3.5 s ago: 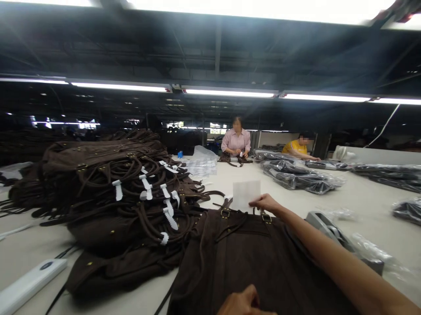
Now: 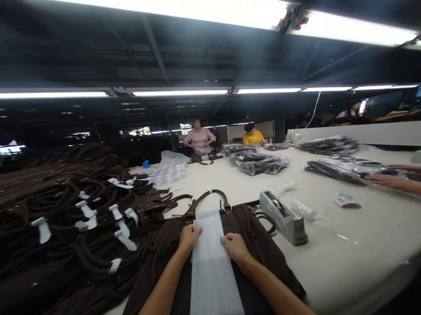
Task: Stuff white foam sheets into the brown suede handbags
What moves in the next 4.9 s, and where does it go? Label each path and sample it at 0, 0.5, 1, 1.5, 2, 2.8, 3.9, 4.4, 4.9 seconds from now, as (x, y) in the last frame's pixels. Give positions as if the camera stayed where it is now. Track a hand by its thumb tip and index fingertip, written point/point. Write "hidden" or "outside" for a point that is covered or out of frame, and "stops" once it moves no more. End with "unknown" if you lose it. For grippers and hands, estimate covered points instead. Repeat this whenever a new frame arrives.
white foam strip: (213, 265) (213, 267) (217, 267) (218, 272) (217, 275) (217, 269) (217, 277) (219, 268) (213, 255)
brown suede handbag: (216, 267) (216, 267) (216, 267) (209, 275) (210, 272) (212, 268) (212, 272) stops
left hand: (202, 228)/(200, 232) (203, 227)/(206, 223) (220, 234)/(211, 237) (222, 239)/(211, 234) (220, 239)/(211, 237) (222, 241)/(212, 233) (224, 250)/(216, 232) (212, 240)/(199, 231) (200, 236)/(201, 234)
right hand: (221, 240)/(222, 247) (218, 245)/(221, 250) (259, 244)/(257, 233) (259, 229)/(265, 230) unknown

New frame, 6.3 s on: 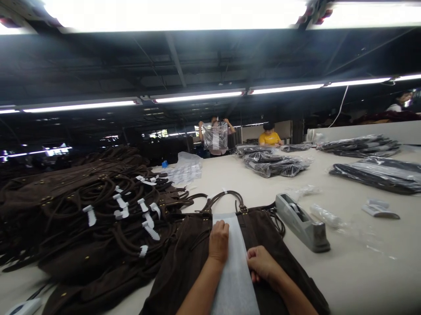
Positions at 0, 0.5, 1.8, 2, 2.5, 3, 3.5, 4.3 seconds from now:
white foam strip: (233, 267) (232, 260) (234, 264) (232, 267) (232, 276) (234, 266) (234, 274) (233, 254)
piece of clear tape: hidden hidden (322, 231) (327, 241) (227, 223) (231, 225) (230, 228) hidden
left hand: (222, 230)/(227, 228) (237, 246)/(234, 230) (237, 246)/(235, 230) (238, 246)/(235, 230) (240, 249)/(236, 232) (239, 249)/(235, 230) (239, 250)/(235, 232) (236, 245)/(232, 235)
right hand: (246, 266)/(248, 265) (255, 260)/(254, 265) (323, 232)/(329, 242) (332, 242)/(337, 253) (229, 215)/(228, 219) (230, 218)/(232, 222) (233, 229)/(240, 236) (303, 215)/(309, 221)

